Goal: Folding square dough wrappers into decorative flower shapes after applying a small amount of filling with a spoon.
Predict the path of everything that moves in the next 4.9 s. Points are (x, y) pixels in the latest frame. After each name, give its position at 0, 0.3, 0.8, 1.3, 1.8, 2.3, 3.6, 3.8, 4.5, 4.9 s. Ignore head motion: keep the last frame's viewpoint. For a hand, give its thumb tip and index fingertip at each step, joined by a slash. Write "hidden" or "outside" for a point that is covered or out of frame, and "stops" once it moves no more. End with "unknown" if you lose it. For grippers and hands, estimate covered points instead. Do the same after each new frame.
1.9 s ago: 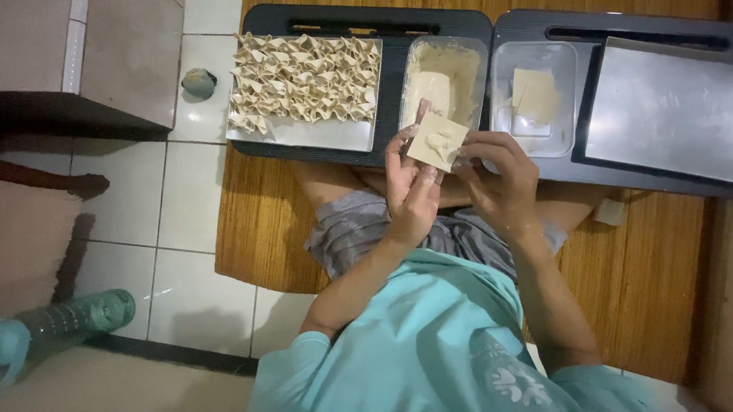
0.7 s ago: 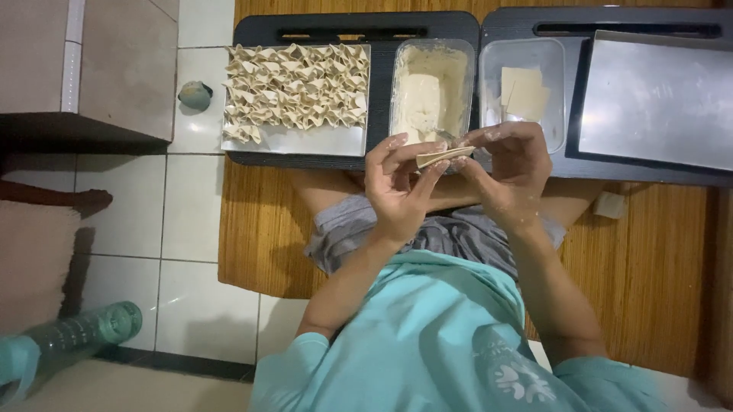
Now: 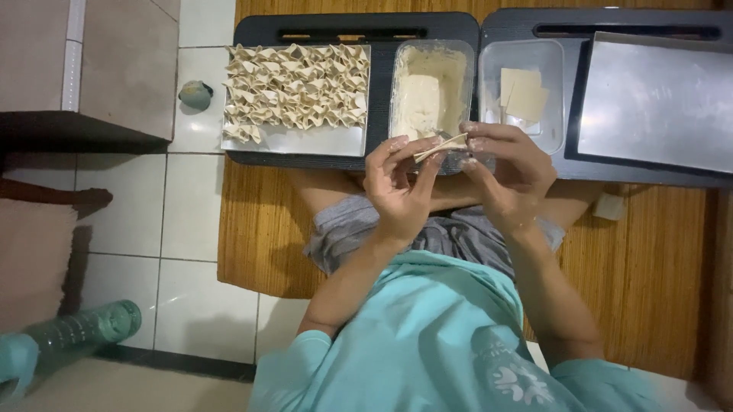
square dough wrapper: (441, 148) (450, 155) (452, 158) (453, 164) (458, 177) (463, 148) (431, 155) (432, 157) (432, 157) (440, 170)
left hand: (443, 155)/(404, 135) (451, 159)/(415, 135) (449, 168)/(418, 136) (446, 167)/(411, 139) (451, 180)/(432, 149) (441, 176)/(439, 125) (429, 157)/(417, 158) (435, 163)/(419, 160) (428, 160)/(412, 162) (440, 175)/(424, 177)
right hand: (464, 156)/(471, 146) (475, 151)/(473, 148) (467, 158)/(471, 148) (465, 163)/(469, 159) (464, 182)/(473, 173) (469, 148)/(477, 139) (447, 158)/(451, 155) (446, 165)/(454, 158) (445, 172)/(454, 167) (448, 184)/(459, 176)

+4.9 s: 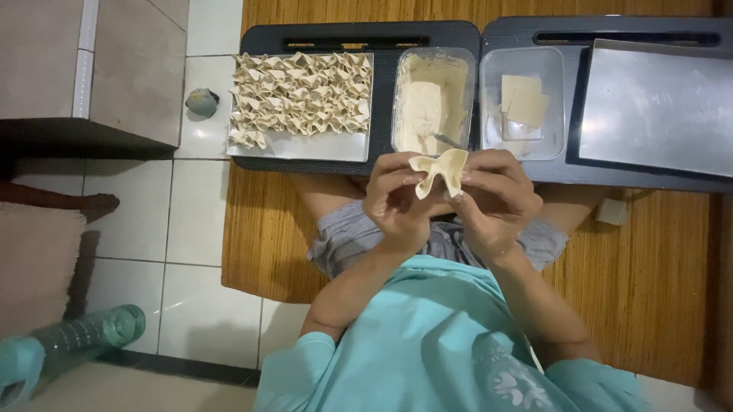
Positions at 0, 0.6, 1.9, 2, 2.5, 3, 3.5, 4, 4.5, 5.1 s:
square dough wrapper: (441, 172) (453, 185) (476, 219) (473, 210) (459, 177) (463, 193) (450, 177) (460, 169) (462, 186) (451, 171)
left hand: (441, 176)/(426, 178) (438, 193)/(433, 187) (467, 216)/(466, 212) (468, 212)/(466, 206) (446, 196)/(450, 185) (450, 195)/(415, 176) (435, 183)/(404, 169) (439, 184)/(408, 166) (453, 190)/(423, 165) (444, 182)/(411, 174)
right hand: (449, 185)/(461, 177) (456, 187)/(468, 179) (485, 208)/(481, 208) (479, 197)/(479, 196) (471, 180)/(468, 174) (459, 191)/(465, 187) (463, 174)/(484, 150) (460, 167)/(471, 163) (462, 182)/(467, 176) (454, 178)/(461, 166)

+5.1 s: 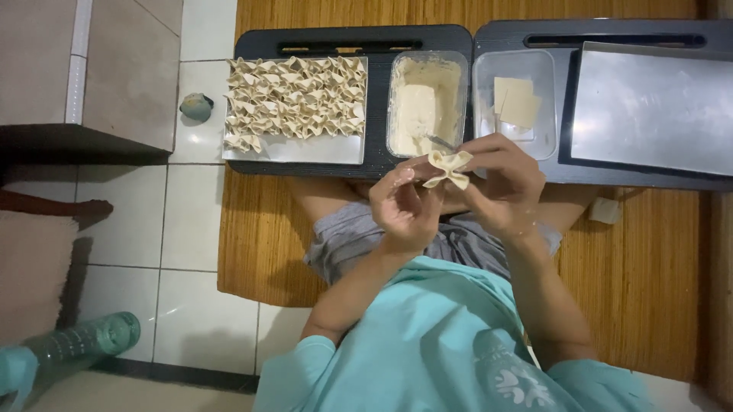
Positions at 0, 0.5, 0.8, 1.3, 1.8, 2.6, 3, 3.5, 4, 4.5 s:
square dough wrapper: (448, 171) (439, 178) (416, 179) (306, 166) (275, 135) (274, 135) (264, 142) stops
left hand: (441, 181)/(408, 173) (435, 178)/(421, 164) (412, 178)/(391, 164) (308, 173)/(274, 166) (254, 184)/(243, 176) (271, 172)/(261, 161) (273, 169)/(264, 158) (277, 169)/(267, 156) (347, 163)/(348, 152) (404, 165)/(404, 153)
right hand: (451, 177)/(457, 166) (449, 177)/(449, 168) (425, 178)/(423, 171) (308, 168)/(310, 158) (278, 136)/(265, 130) (267, 136)/(262, 135) (276, 140)/(261, 123) (286, 158)/(274, 143) (518, 128)/(521, 118) (529, 124)/(545, 93)

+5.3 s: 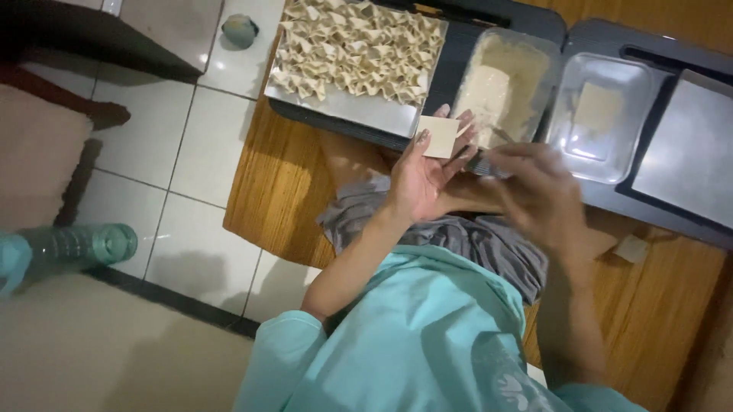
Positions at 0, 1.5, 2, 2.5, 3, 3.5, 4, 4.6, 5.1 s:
square dough wrapper: (436, 137) (435, 138) (435, 137) (436, 136) (455, 122) (484, 110) (479, 119) stops
gray-handled filling utensil: (502, 135) (531, 93) (541, 99) (603, 79) (668, 43) (643, 77) (577, 126) (619, 119) (644, 116)
left hand: (427, 132)/(446, 107) (436, 135)/(441, 109) (434, 135)/(440, 108) (423, 130)/(438, 108) (444, 122)/(458, 110) (463, 117)/(476, 109) (456, 131)/(478, 116) (461, 134)/(469, 127) (461, 133)/(475, 108)
right hand: (488, 179)/(487, 155) (564, 80)/(550, 86) (604, 80)/(581, 87) (712, 74)/(671, 78) outside outside (712, 131)/(669, 136) outside/(724, 131) outside

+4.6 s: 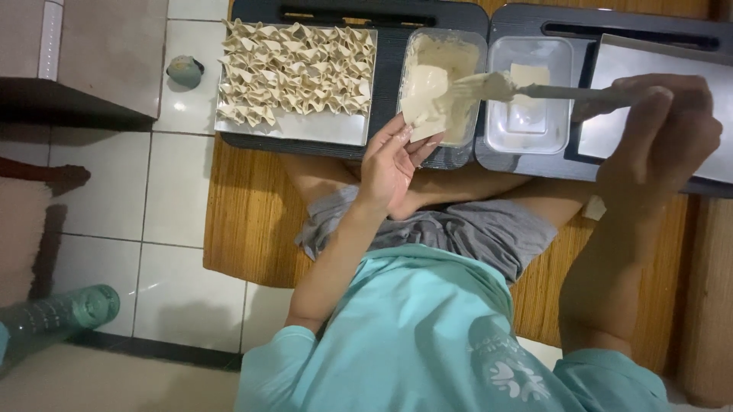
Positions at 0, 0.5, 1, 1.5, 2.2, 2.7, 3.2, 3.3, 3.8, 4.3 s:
square dough wrapper: (425, 117) (425, 115) (409, 117) (438, 139) (444, 143) (445, 149) (450, 137) (450, 134) (458, 138) (458, 134)
gray-handled filling utensil: (541, 92) (563, 85) (467, 117) hidden hidden hidden hidden hidden hidden hidden
left hand: (408, 132)/(414, 123) (408, 130)/(417, 104) (397, 140)/(388, 94) (424, 165)/(412, 126) (445, 170)/(420, 133) (450, 172)/(426, 133) (451, 154)/(426, 126) (452, 151)/(421, 118) (462, 149)/(426, 114) (462, 141)/(427, 111)
right hand: (655, 82)/(625, 87) (708, 91)/(668, 96) (494, 115)/(486, 121) (459, 143)/(456, 134) (462, 142)/(467, 124) (462, 148)/(465, 129) (477, 140)/(476, 118) (460, 162)/(481, 119) (467, 146)/(482, 127) (463, 141)/(479, 122)

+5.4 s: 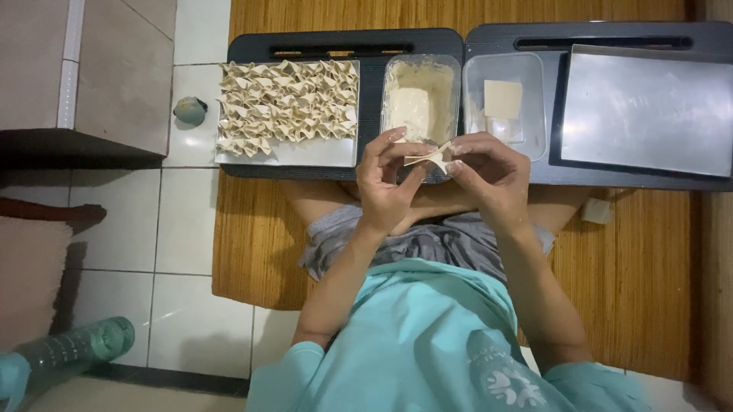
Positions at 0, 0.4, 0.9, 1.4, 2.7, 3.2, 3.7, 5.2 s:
square dough wrapper: (432, 158) (431, 154) (442, 144) (438, 145) (429, 158) (427, 150) (428, 146) (445, 169)
left hand: (435, 164)/(404, 130) (434, 161)/(405, 133) (434, 165)/(429, 153) (412, 150)/(413, 151) (435, 169)/(409, 146) (427, 157)/(404, 130) (431, 153)/(408, 130) (445, 171)/(423, 135)
right hand: (446, 162)/(450, 150) (446, 161)/(453, 148) (457, 140)/(461, 132) (455, 141)/(459, 130) (455, 157)/(451, 140) (446, 153)/(452, 131) (450, 148)/(457, 142) (457, 171)/(460, 163)

